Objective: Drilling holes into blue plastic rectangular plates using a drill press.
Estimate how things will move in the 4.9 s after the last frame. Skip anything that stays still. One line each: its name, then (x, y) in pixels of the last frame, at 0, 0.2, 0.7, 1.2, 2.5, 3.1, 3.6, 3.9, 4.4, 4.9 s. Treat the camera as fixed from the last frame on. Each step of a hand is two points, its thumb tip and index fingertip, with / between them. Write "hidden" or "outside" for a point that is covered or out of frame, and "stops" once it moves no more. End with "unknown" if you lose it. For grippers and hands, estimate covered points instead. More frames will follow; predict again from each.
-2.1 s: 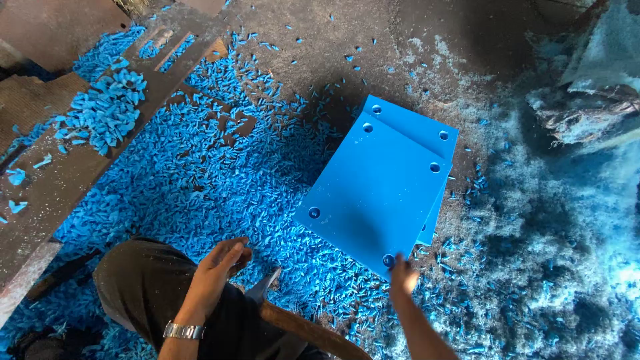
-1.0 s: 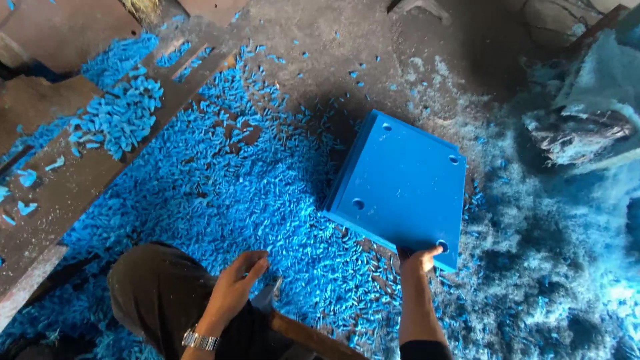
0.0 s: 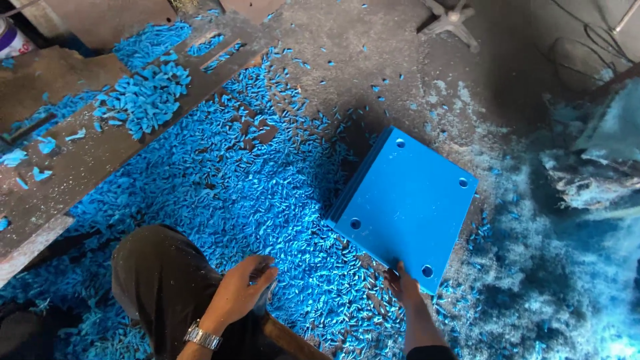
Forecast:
blue plastic plate with countersunk holes: (408, 208) (412, 208) (424, 206) (394, 180) hidden hidden hidden hidden hidden hidden
left hand: (275, 270)/(271, 262) (280, 271)/(276, 261) (297, 270)/(291, 262) (161, 289)/(166, 277) outside outside outside outside outside outside
right hand: (402, 262)/(396, 265) (404, 260)/(399, 261) (417, 253)/(416, 255) (315, 209)/(315, 208) (132, 301)/(147, 280) stops

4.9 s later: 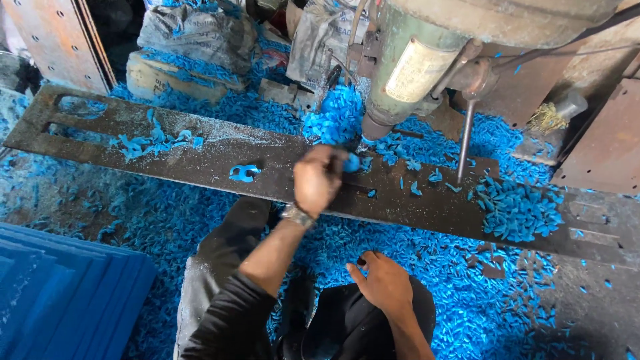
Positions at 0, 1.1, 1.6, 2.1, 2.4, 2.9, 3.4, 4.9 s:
left hand: (337, 156)/(341, 155) (355, 149)/(356, 149) (363, 152)/(360, 150) (364, 155)/(361, 151) (366, 153)/(359, 151) (364, 154)/(357, 149) (359, 150)/(356, 146) (348, 168)/(347, 165)

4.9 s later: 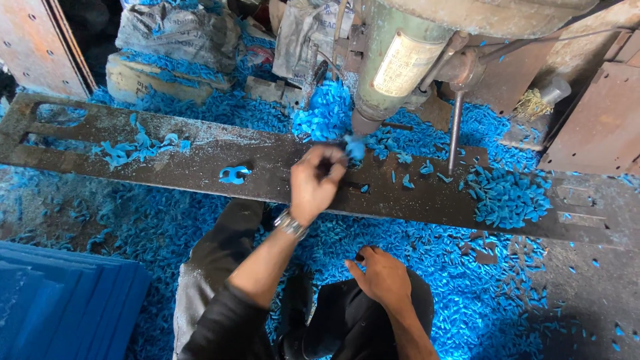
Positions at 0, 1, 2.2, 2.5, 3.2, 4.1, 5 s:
blue plastic plate with small corner holes: hidden hidden hidden hidden outside outside (253, 352)
clump of blue plastic shavings: (355, 149) (326, 107) hidden hidden hidden hidden hidden
left hand: (337, 161)/(336, 158) (314, 127)/(316, 114) (291, 150)/(287, 158) outside unknown
right hand: (347, 264)/(360, 261) (342, 229)/(346, 203) (387, 198)/(411, 188) (304, 253)/(304, 234) outside outside (382, 285)/(352, 274)

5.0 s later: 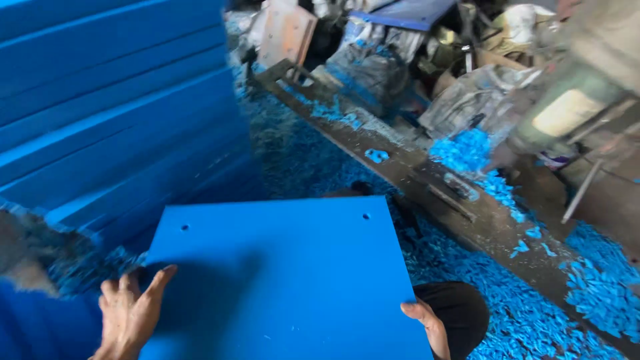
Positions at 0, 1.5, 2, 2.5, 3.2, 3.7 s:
blue plastic plate with small corner holes: (280, 295) (366, 230) (396, 206) (429, 208) (381, 244) (379, 245)
left hand: (156, 287)/(168, 264) (298, 198)/(286, 184) unknown
right hand: (407, 302)/(383, 284) (442, 297)/(477, 259) (441, 326)/(465, 290) (442, 316)/(478, 286) (452, 340)/(486, 308) (453, 341)/(485, 310)

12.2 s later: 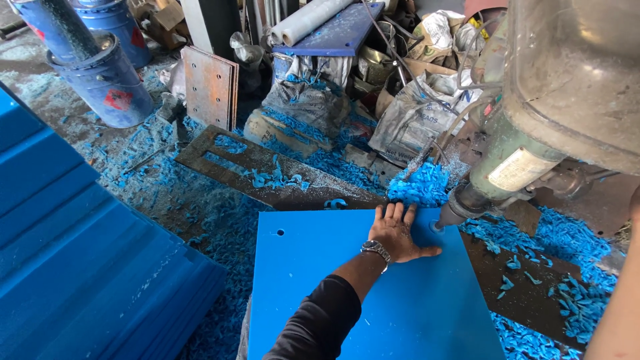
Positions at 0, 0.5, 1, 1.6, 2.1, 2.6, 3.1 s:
blue plastic plate with small corner holes: (370, 295) (370, 290) (356, 301) (354, 307) stops
left hand: (439, 256)/(412, 204) (437, 256)/(411, 204) (429, 250)/(402, 199) stops

